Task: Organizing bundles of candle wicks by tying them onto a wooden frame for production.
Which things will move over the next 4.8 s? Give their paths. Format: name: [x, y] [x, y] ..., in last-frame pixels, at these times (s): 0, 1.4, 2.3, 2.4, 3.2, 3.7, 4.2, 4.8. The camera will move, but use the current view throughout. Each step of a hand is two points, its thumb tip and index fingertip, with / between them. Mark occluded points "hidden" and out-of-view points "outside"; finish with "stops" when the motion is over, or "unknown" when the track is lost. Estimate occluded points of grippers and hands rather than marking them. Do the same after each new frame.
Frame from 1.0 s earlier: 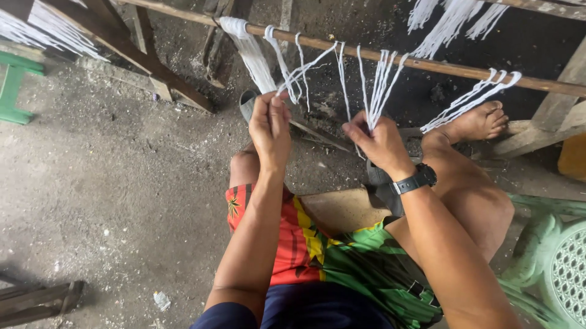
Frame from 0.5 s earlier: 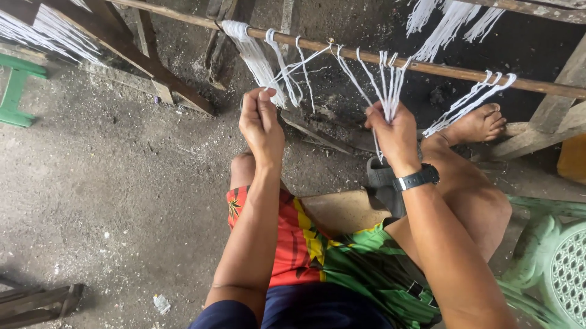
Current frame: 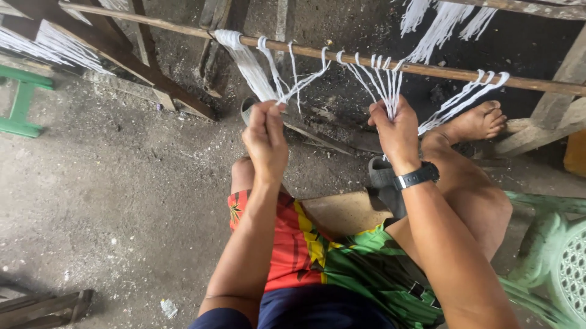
bunch of white wicks: [388, 93] [375, 103] [373, 97] [374, 95] [379, 99] [381, 101] [380, 101] [378, 106]
single white wick: [307, 80] [314, 99] [315, 71] stops
single white wick: [358, 79] [344, 95] [342, 97] [342, 97] [347, 82] [341, 86] [344, 84] [341, 76]
left hand: [271, 107]/[284, 109] [321, 154]/[320, 155] [323, 115]/[317, 99] [336, 102]/[320, 70] [374, 104]/[370, 101] [358, 103]/[355, 103] [366, 104]/[364, 104] [335, 94]/[344, 91]
right hand: [373, 106]/[375, 112] [343, 131]/[345, 129] [360, 116]/[355, 95] [367, 111]/[358, 94] [375, 111]/[378, 105] [372, 112]/[376, 107] [368, 118]/[371, 105] [394, 104]/[363, 103]

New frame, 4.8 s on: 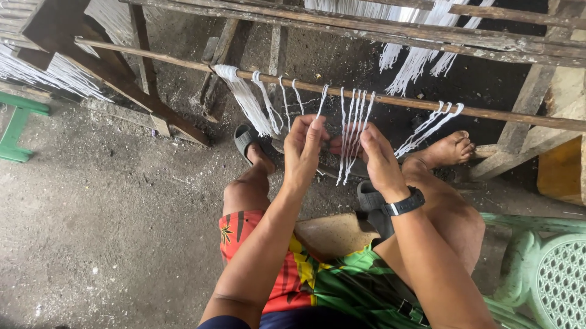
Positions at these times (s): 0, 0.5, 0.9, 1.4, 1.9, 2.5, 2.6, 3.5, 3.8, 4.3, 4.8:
bunch of white wicks: [353, 133] [354, 132] [384, 141] [368, 131] [376, 128] [372, 129] [370, 128] [362, 133] [363, 133] [363, 132] [367, 130]
single white wick: [299, 100] [299, 100] [299, 100] [299, 100] [298, 88] [328, 119] [326, 119] [343, 112] [346, 113] [342, 115] [351, 115]
single white wick: [287, 104] [287, 104] [287, 104] [287, 104] [293, 85] [326, 116] [324, 117] [340, 112] [343, 113] [340, 115] [349, 115]
single white wick: [321, 107] [321, 109] [324, 115] [329, 117] [331, 113] [336, 120] [335, 120] [347, 112] [349, 112] [346, 114] [353, 114]
thin bundle of white wicks: [268, 103] [268, 103] [268, 103] [268, 103] [268, 103] [268, 103] [268, 103] [291, 115] [314, 127] [312, 129] [288, 104]
left hand: [317, 122]/[324, 120] [313, 129]/[322, 127] [323, 141]/[327, 141] [328, 145]/[328, 137] [307, 101]/[310, 95] [340, 134]/[347, 142] [341, 138]/[349, 150] [279, 115]/[288, 104] [303, 132]/[311, 128] [305, 139]/[310, 138] [269, 127]/[271, 125]
right hand: [366, 130]/[341, 130] [371, 129]/[346, 124] [377, 126]/[375, 122] [344, 126]/[338, 118] [353, 126]/[351, 113] [339, 128]/[332, 120] [340, 131]/[334, 124] [335, 133]/[332, 129] [331, 139]/[331, 133] [322, 147]/[326, 143] [338, 145]/[339, 146]

